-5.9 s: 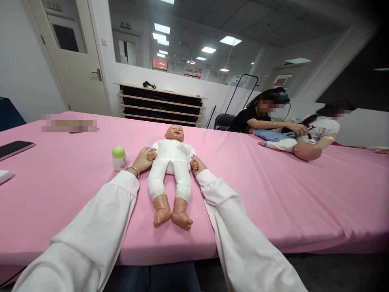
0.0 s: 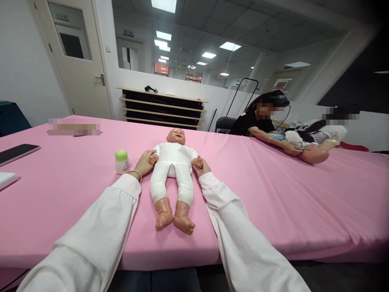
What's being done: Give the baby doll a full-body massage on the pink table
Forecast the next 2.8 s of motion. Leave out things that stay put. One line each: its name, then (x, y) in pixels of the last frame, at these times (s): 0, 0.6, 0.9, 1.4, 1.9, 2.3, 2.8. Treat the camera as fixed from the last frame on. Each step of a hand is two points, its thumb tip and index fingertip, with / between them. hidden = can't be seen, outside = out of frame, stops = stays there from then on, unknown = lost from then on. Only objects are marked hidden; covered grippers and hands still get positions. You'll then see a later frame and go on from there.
left hand: (153, 160)/(157, 152) (158, 141)/(149, 133) (160, 141)/(151, 134) (160, 142)/(154, 135) stops
right hand: (196, 162)/(197, 157) (202, 145)/(210, 143) (197, 143)/(202, 141) (194, 144)/(195, 139) (192, 145)/(193, 142) stops

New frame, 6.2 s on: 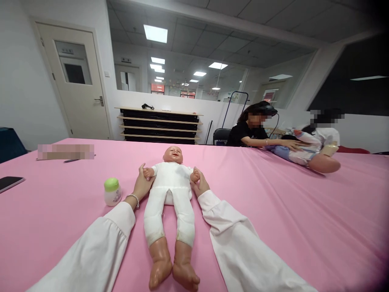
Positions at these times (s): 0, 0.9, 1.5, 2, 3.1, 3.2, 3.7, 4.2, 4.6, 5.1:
left hand: (153, 176)/(147, 164) (153, 163)/(146, 156) (153, 164)/(150, 159) (153, 164)/(149, 159) stops
right hand: (190, 175)/(192, 166) (193, 165)/(195, 161) (190, 164)/(189, 157) (190, 164)/(189, 157) stops

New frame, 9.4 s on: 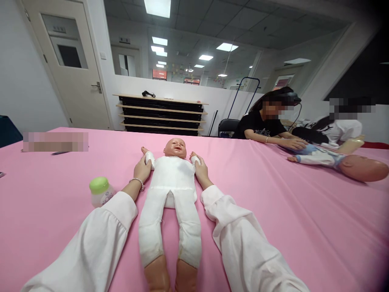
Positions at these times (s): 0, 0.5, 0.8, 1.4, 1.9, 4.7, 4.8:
left hand: (149, 160)/(148, 154) (150, 160)/(147, 154) (150, 160)/(148, 154) (149, 163)/(135, 153) (150, 164)/(142, 153) (153, 156)/(142, 147) (154, 157)/(141, 148)
right hand: (196, 161)/(194, 154) (196, 160)/(195, 154) (197, 160)/(195, 154) (201, 169)/(215, 159) (193, 183)/(193, 171) (197, 160)/(207, 153) (196, 161)/(205, 152)

